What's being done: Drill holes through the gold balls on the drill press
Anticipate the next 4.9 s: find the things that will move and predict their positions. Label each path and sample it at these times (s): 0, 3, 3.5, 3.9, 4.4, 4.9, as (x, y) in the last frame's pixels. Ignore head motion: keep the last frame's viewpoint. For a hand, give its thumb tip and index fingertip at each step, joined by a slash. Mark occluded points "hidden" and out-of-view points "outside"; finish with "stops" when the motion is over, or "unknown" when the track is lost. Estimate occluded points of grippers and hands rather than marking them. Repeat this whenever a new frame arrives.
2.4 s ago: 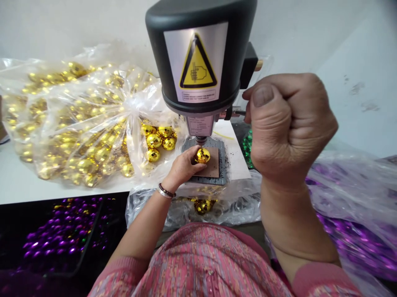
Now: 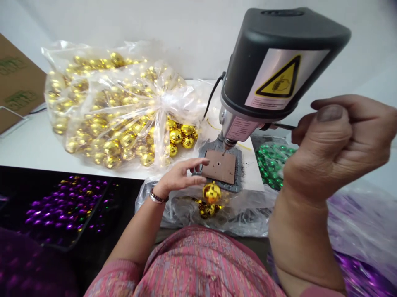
drill press lever with red knob: (290, 128) (295, 103) (291, 134) (284, 138) (276, 138) (294, 123)
left hand: (204, 177)/(209, 161) (223, 167)/(220, 150) (223, 168)/(221, 151) (223, 168)/(222, 154) (224, 168)/(222, 152) (220, 174)/(222, 156)
right hand: (338, 108)/(310, 103) (352, 18)/(337, 55) (294, 140)/(290, 119) (278, 148)/(286, 131) (268, 158)/(267, 149) (338, 106)/(314, 91)

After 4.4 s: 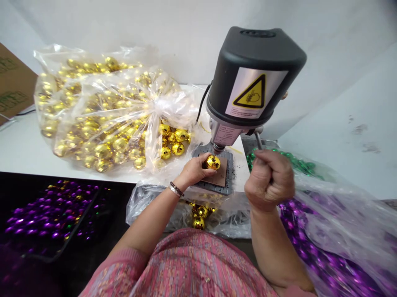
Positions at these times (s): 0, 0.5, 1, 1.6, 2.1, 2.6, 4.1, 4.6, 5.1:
drill press lever with red knob: (259, 144) (271, 131) (268, 134) (274, 131) (276, 112) (273, 114) (262, 145) (260, 144) (269, 134)
gold ball: (181, 135) (181, 135) (181, 135) (189, 156) (205, 162) (211, 163) (213, 163) (214, 162) (203, 191)
left hand: (215, 172)/(215, 156) (212, 177)/(214, 159) (179, 150)/(177, 145) (189, 158)/(188, 147) (208, 168)/(204, 156) (210, 170)/(211, 156) (215, 172)/(216, 162) (216, 172)/(217, 162) (196, 171)/(197, 156)
right hand: (253, 163)/(251, 154) (304, 118)/(287, 103) (305, 122)/(282, 109) (314, 113)/(284, 105) (315, 43)/(309, 69) (318, 42)/(296, 66) (261, 157)/(264, 145) (262, 160)/(260, 150) (310, 120)/(285, 112)

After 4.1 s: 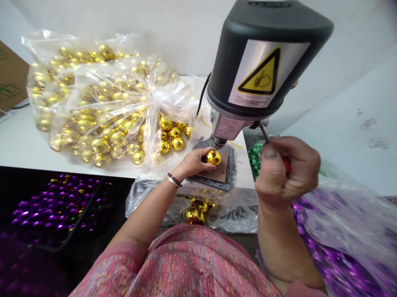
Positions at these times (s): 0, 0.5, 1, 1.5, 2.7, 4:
drill press lever with red knob: (267, 138) (265, 137) (276, 125) (275, 127) (287, 106) (269, 134)
gold ball: (213, 158) (214, 157) (202, 187) hidden hidden hidden
gold ball: hidden hidden hidden (176, 134) (213, 157) (213, 158)
left hand: (216, 167)/(217, 156) (217, 167)/(217, 157) (196, 166)/(197, 151) (186, 144)/(181, 140) (214, 166)/(214, 148) (215, 167)/(216, 151)
right hand: (265, 151)/(269, 139) (267, 154)/(265, 144) (328, 107)/(296, 100) (322, 114)/(290, 111) (357, 28)/(330, 68) (271, 152)/(263, 154)

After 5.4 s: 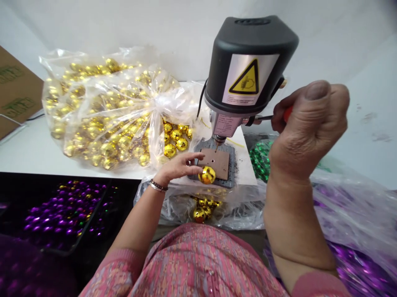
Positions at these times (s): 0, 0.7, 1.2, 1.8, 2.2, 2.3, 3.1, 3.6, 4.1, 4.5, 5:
drill press lever with red knob: (272, 118) (271, 118) (276, 106) (276, 97) (278, 98) (277, 99) (264, 127) (260, 130) (259, 131) (265, 123) (264, 125)
gold ball: (182, 144) (185, 142) (202, 151) (211, 154) (214, 156) (214, 157) (214, 157) (214, 157) (215, 157) (210, 163) hidden
left hand: (201, 165)/(204, 154) (186, 147)/(184, 137) (203, 155)/(201, 144) (215, 160)/(211, 149) (215, 164)/(212, 150) (215, 164)/(212, 150) (215, 165)/(213, 150) (215, 165)/(213, 149) (215, 165)/(212, 150) (207, 174)/(212, 156) (172, 150)/(172, 146)
right hand: (322, 86)/(286, 109) (313, 98)/(281, 110) (326, 45)/(300, 89) (326, 13)/(298, 59) (326, 23)/(299, 62) (323, 21)/(300, 63) (266, 145)/(259, 149) (260, 151)/(257, 150) (262, 153)/(256, 154) (306, 114)/(276, 127) (304, 118)/(273, 129)

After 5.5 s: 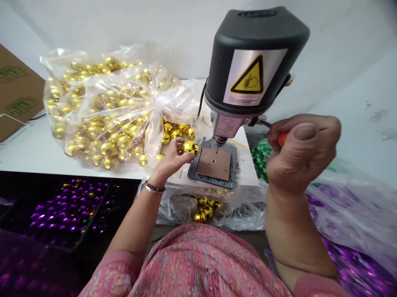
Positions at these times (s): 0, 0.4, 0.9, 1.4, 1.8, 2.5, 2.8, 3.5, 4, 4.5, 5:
drill press lever with red knob: (269, 126) (271, 124) (284, 96) (284, 94) (283, 95) (284, 94) (281, 96) (268, 122) (264, 130) (261, 131) (273, 119)
gold ball: (190, 148) (204, 154) (210, 153) (212, 154) (214, 156) (212, 153) (216, 157) stops
left hand: (193, 154)/(187, 141) (207, 157)/(200, 150) (214, 159)/(210, 149) (212, 163)/(213, 148) (212, 165)/(214, 147) (216, 157)/(212, 149) (217, 164)/(217, 150) (217, 166)/(217, 151) (217, 166)/(217, 150) (217, 166)/(217, 149) (216, 169)/(218, 153)
right hand: (305, 126)/(275, 133) (309, 118)/(278, 127) (332, 14)/(301, 63) (333, 13)/(294, 64) (340, 13)/(293, 67) (335, 9)/(294, 62) (322, 21)/(295, 57) (289, 119)/(275, 130) (264, 148)/(258, 150) (263, 155)/(257, 153) (314, 102)/(282, 116)

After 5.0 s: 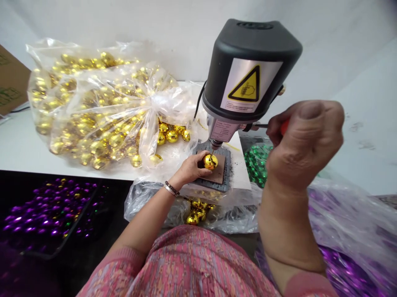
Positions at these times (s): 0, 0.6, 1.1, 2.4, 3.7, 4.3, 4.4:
drill press lever with red knob: (267, 126) (266, 128) (268, 129) (279, 109) (277, 109) (258, 133) (258, 134)
gold ball: (210, 163) (189, 201) hidden hidden hidden hidden hidden
gold ball: hidden hidden (151, 150) (200, 157) (211, 160) stops
left hand: (210, 172)/(213, 155) (170, 157)/(175, 151) (157, 162)/(158, 154) (205, 159)/(202, 154) (211, 169)/(211, 151) (212, 169)/(213, 154) (211, 169)/(213, 154)
right hand: (307, 113)/(276, 124) (314, 108)/(282, 116) (316, 114)/(282, 123) (326, 44)/(304, 84) (327, 49)/(303, 82) (262, 153)/(257, 151) (260, 155)/(256, 152)

